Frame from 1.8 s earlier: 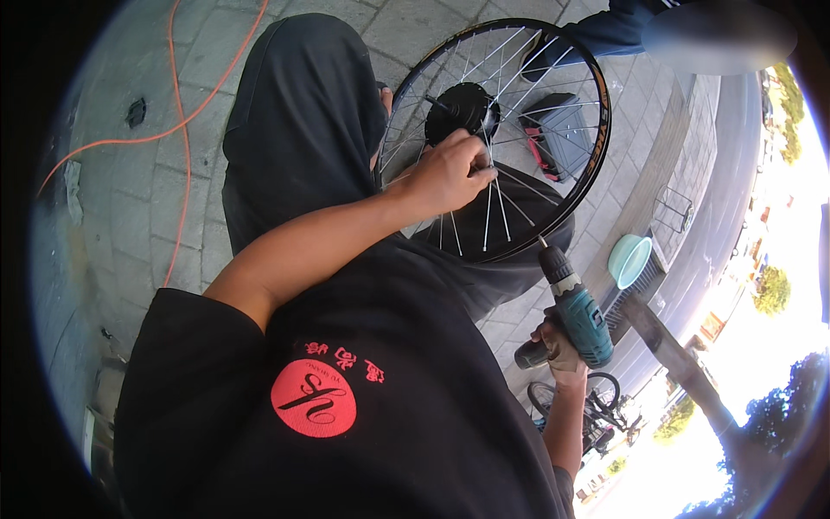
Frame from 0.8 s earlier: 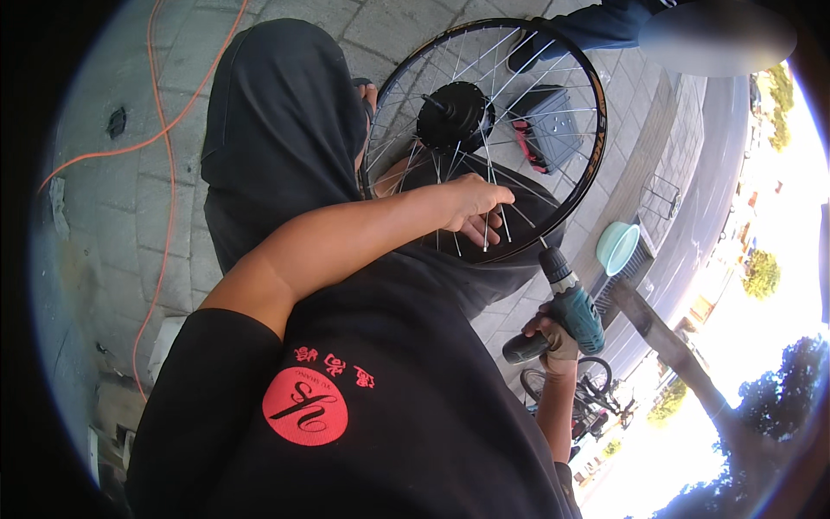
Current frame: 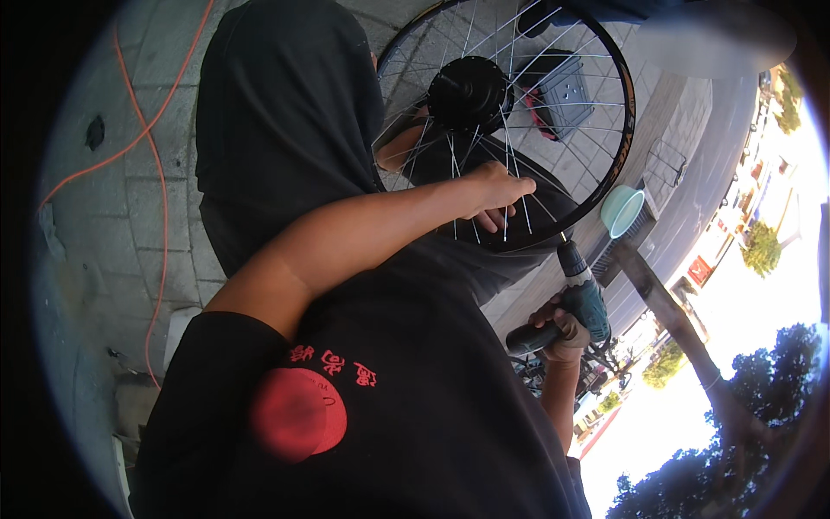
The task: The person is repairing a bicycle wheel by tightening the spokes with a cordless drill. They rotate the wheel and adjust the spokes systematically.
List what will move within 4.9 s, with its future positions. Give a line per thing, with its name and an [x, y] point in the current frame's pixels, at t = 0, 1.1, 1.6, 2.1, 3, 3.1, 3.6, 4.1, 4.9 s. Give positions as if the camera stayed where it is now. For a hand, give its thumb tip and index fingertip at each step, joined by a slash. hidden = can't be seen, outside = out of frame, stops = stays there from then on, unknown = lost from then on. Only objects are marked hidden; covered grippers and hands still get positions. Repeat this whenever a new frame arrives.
black spoked bicycle wheel with hub motor: [490, 109] [503, 126] [523, 138] [532, 138] [536, 137] [535, 136] [531, 135] [511, 118] [495, 112]
teal cordless drill: [584, 306] [544, 306] [530, 288] [545, 278] [565, 275] [569, 279] [597, 281] [615, 303] [624, 292]
left hand: [535, 185]/[511, 204] [544, 206]/[547, 201] [531, 187]/[530, 185] [525, 174]/[524, 173] [525, 178]/[523, 179] [525, 180]/[525, 176] [532, 188]/[534, 188] [554, 209]/[554, 209] [549, 201]/[561, 200]
right hand: [558, 309]/[552, 297] [512, 311]/[514, 297] [506, 290]/[507, 293] [527, 289]/[536, 281] [541, 294]/[536, 284] [546, 298]/[540, 284] [566, 302]/[562, 304] [584, 314]/[581, 315] [589, 304]/[591, 304]

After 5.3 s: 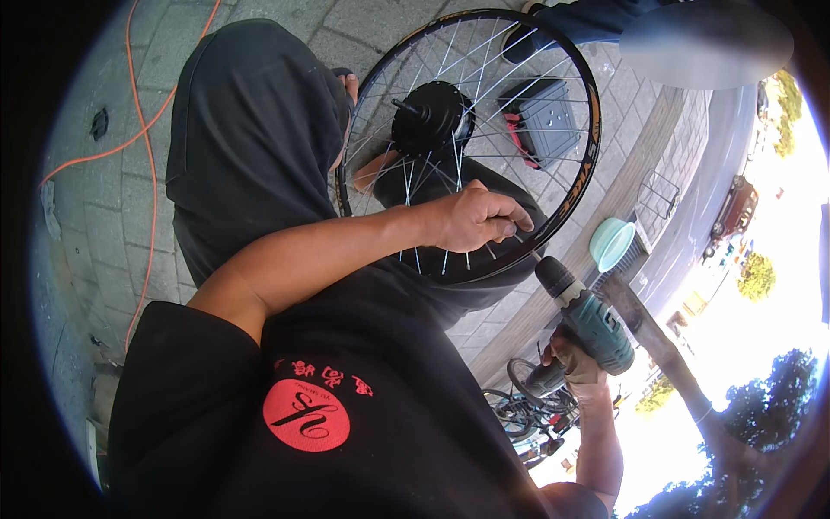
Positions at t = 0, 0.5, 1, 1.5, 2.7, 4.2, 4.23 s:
black spoked bicycle wheel with hub motor: [456, 134] [457, 135] [456, 136] [454, 137] [468, 130] [480, 145] [481, 145]
teal cordless drill: [593, 326] [593, 324] [592, 323] [586, 322] [543, 334] [484, 318] [483, 319]
left hand: [509, 227]/[523, 227] [512, 229]/[524, 228] [511, 228]/[523, 227] [511, 220]/[523, 221] [507, 184]/[530, 180] [455, 210]/[477, 210] [455, 210]/[476, 210]
right hand: [554, 335]/[554, 337] [555, 338]/[555, 340] [556, 335]/[555, 339] [549, 335]/[546, 326] [510, 340]/[509, 328] [463, 325]/[470, 324] [462, 325]/[470, 323]

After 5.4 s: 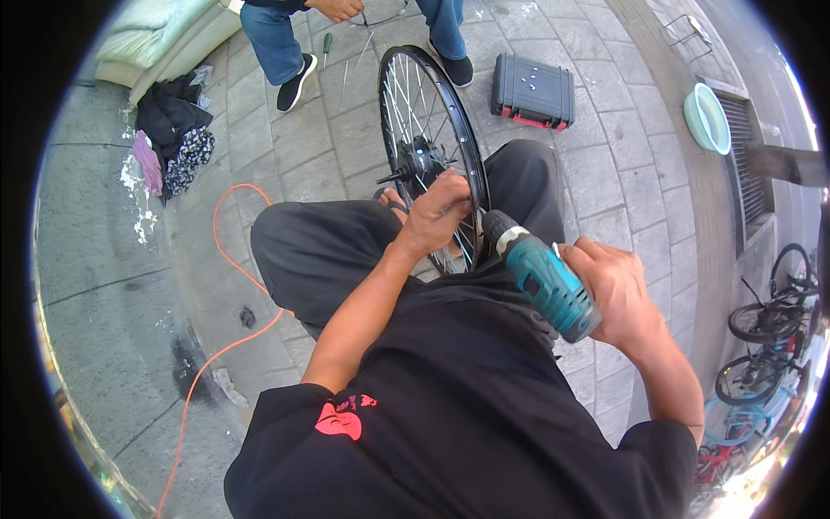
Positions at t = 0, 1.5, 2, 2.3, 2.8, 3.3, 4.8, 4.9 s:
black spoked bicycle wheel with hub motor: [431, 160] [430, 156] [428, 163] [423, 159] [444, 166] [458, 161] [471, 164] [471, 164]
teal cordless drill: [546, 280] [555, 270] [595, 265] [594, 224] [557, 80] [573, 82] [591, 93] [588, 91]
left hand: [469, 206]/[475, 195] [474, 207]/[479, 195] [482, 221]/[485, 212] [485, 203]/[491, 190] [511, 118]/[514, 107] [510, 182]/[500, 142] [438, 204]/[433, 203] [440, 212]/[436, 210]
right hand: [566, 292]/[561, 255] [574, 285]/[568, 252] [569, 287]/[569, 276] [561, 249]/[558, 241] [522, 96]/[529, 102] [551, 78]/[550, 98] [578, 88]/[564, 108] [577, 87]/[563, 107]

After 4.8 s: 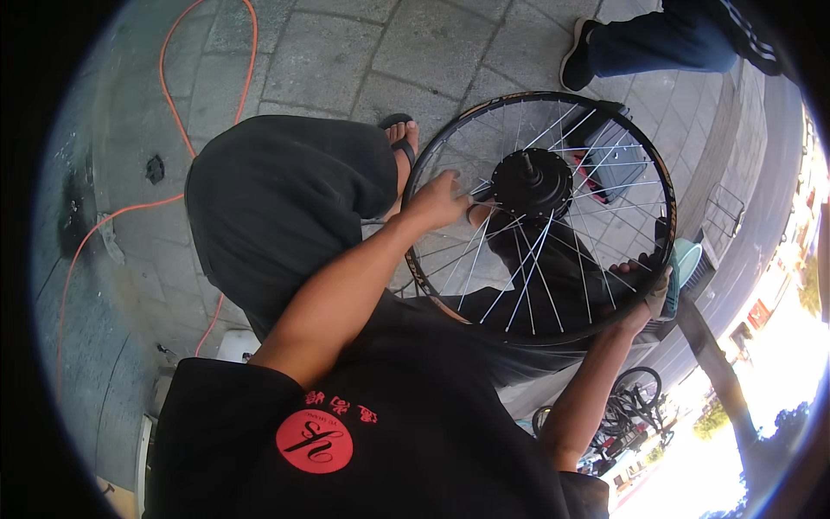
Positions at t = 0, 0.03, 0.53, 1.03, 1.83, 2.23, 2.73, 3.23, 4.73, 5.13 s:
teal cordless drill: [669, 283] [670, 280] [671, 278] [670, 278] [668, 282] [667, 281] [664, 280] [632, 289] [619, 286] [617, 287]
left hand: [464, 195]/[457, 184] [459, 202]/[453, 191] [450, 214]/[447, 207] [463, 163]/[466, 149] [453, 171]/[459, 161] [569, 143]/[571, 132] [612, 260]/[618, 254] [585, 272]/[596, 263] [571, 266]/[583, 260] [571, 264]/[582, 256]
right hand: [668, 270]/[643, 257] [669, 270]/[644, 257] [670, 268]/[645, 254] [667, 270]/[643, 255] [665, 270]/[639, 255] [664, 268]/[637, 252] [661, 267]/[635, 252] [633, 279]/[610, 271] [618, 269]/[597, 266] [618, 267]/[597, 264]

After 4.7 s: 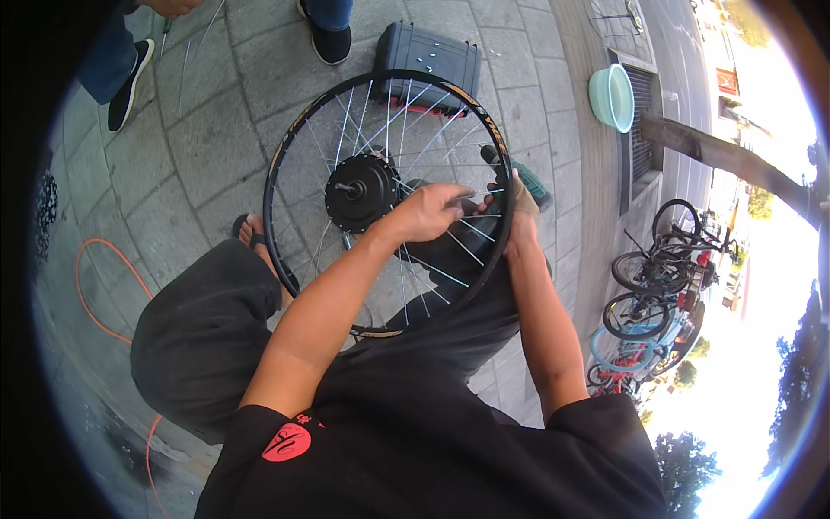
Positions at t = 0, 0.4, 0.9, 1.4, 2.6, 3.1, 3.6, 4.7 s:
left hand: [458, 212]/[469, 194] [457, 210]/[466, 191] [456, 238]/[473, 214] [455, 242]/[472, 218] [462, 243]/[477, 206] [484, 214]/[480, 187] [481, 180]/[475, 162] [493, 177]/[493, 166]

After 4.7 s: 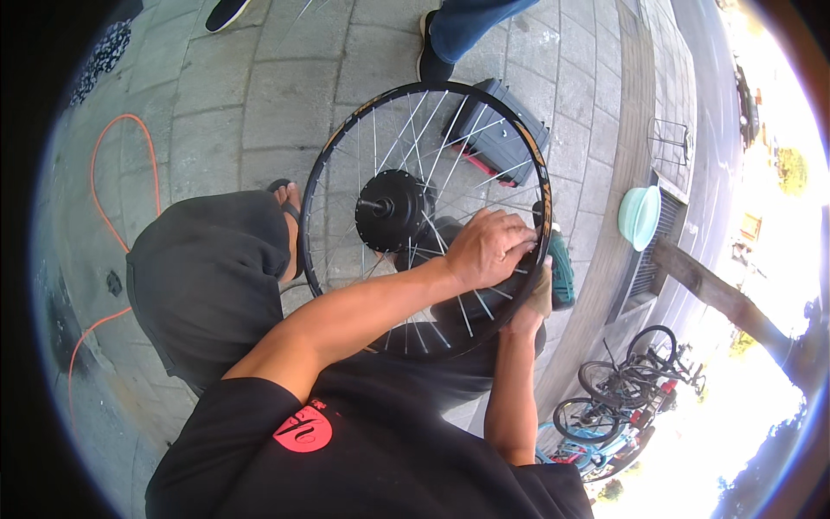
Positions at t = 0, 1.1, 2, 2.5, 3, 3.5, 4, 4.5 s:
black spoked bicycle wheel with hub motor: [415, 215] [384, 238] [399, 217] [399, 216] [377, 228] [395, 226] [400, 228] [389, 226]
teal cordless drill: [559, 269] [552, 285] [568, 271] [567, 272] [576, 352] [557, 340] [559, 346] [581, 346]
left hand: [525, 248]/[529, 239] [484, 298]/[493, 286] [502, 277]/[507, 234] [502, 273]/[509, 239] [457, 254]/[461, 239] [442, 247]/[450, 229] [445, 250]/[454, 229] [453, 250]/[458, 234]
right hand: [548, 261]/[523, 249] [535, 269]/[504, 274] [555, 258]/[523, 255] [550, 261]/[525, 253] [531, 368]/[543, 353] [534, 362]/[537, 354] [553, 376]/[564, 348] [585, 374]/[596, 341]

